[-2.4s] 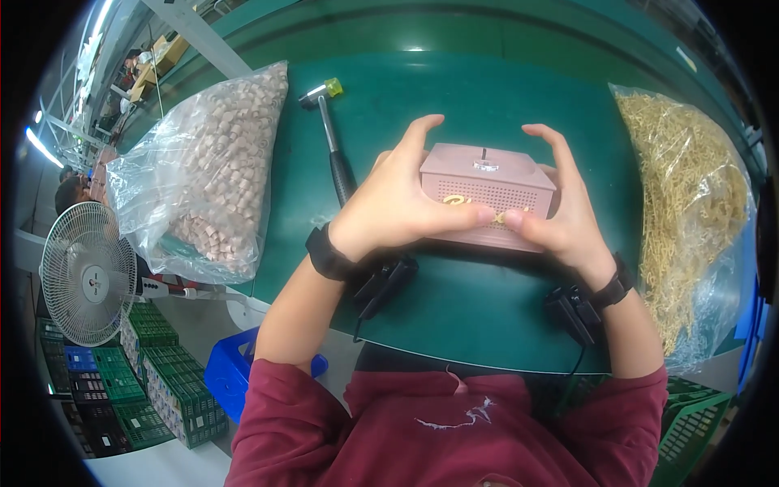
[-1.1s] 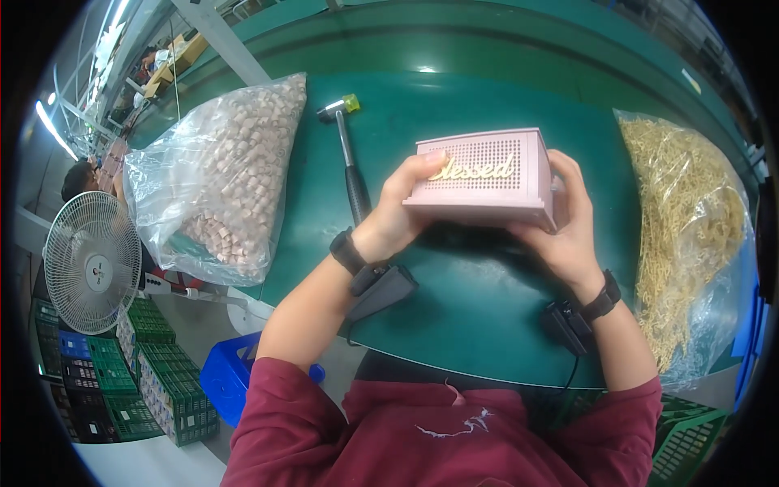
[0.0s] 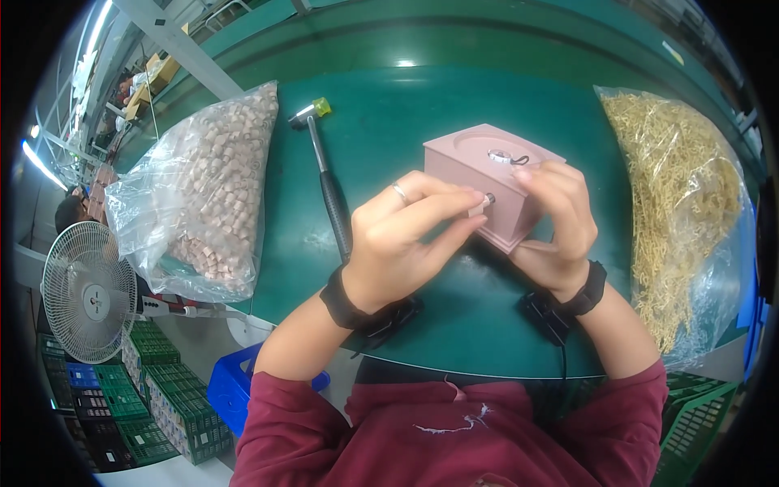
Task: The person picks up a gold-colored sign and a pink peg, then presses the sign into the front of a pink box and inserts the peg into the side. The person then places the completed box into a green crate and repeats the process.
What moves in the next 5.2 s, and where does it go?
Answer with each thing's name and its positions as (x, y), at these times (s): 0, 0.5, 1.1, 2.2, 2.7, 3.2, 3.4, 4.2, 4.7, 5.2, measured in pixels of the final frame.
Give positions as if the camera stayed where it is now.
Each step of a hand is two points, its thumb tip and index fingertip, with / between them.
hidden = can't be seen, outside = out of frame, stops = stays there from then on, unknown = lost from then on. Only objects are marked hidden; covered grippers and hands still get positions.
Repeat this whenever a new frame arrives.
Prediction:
pink box: (489, 180) (495, 176) (492, 183) (731, 384) hidden outside outside (598, 481) hidden hidden
left hand: (472, 220)/(476, 194) (475, 217)/(476, 193) (478, 214)/(480, 194) (697, 386)/(723, 340) unknown

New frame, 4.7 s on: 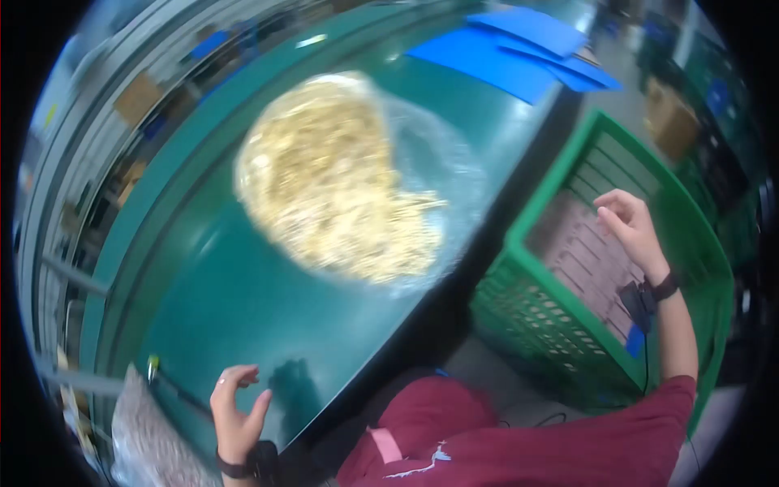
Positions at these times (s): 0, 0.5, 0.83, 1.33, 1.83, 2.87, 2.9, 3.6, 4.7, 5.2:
gold script word sign: hidden hidden hidden hidden hidden (226, 423) (217, 431) (158, 398) (187, 421) (189, 422)
small pink peg: hidden hidden hidden hidden hidden outside outside (169, 423) (182, 424) (184, 424)
left hand: (265, 395)/(253, 374) outside outside/(184, 480) unknown
right hand: (602, 211)/(599, 211) (398, 230)/(395, 222) (377, 240)/(378, 232) unknown

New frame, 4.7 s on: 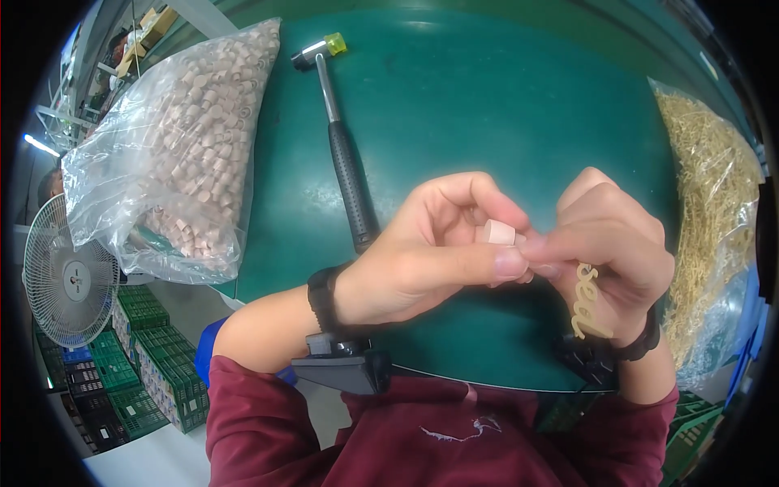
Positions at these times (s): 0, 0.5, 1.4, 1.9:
gold script word sign: (588, 292) (593, 300) (581, 296) (574, 301)

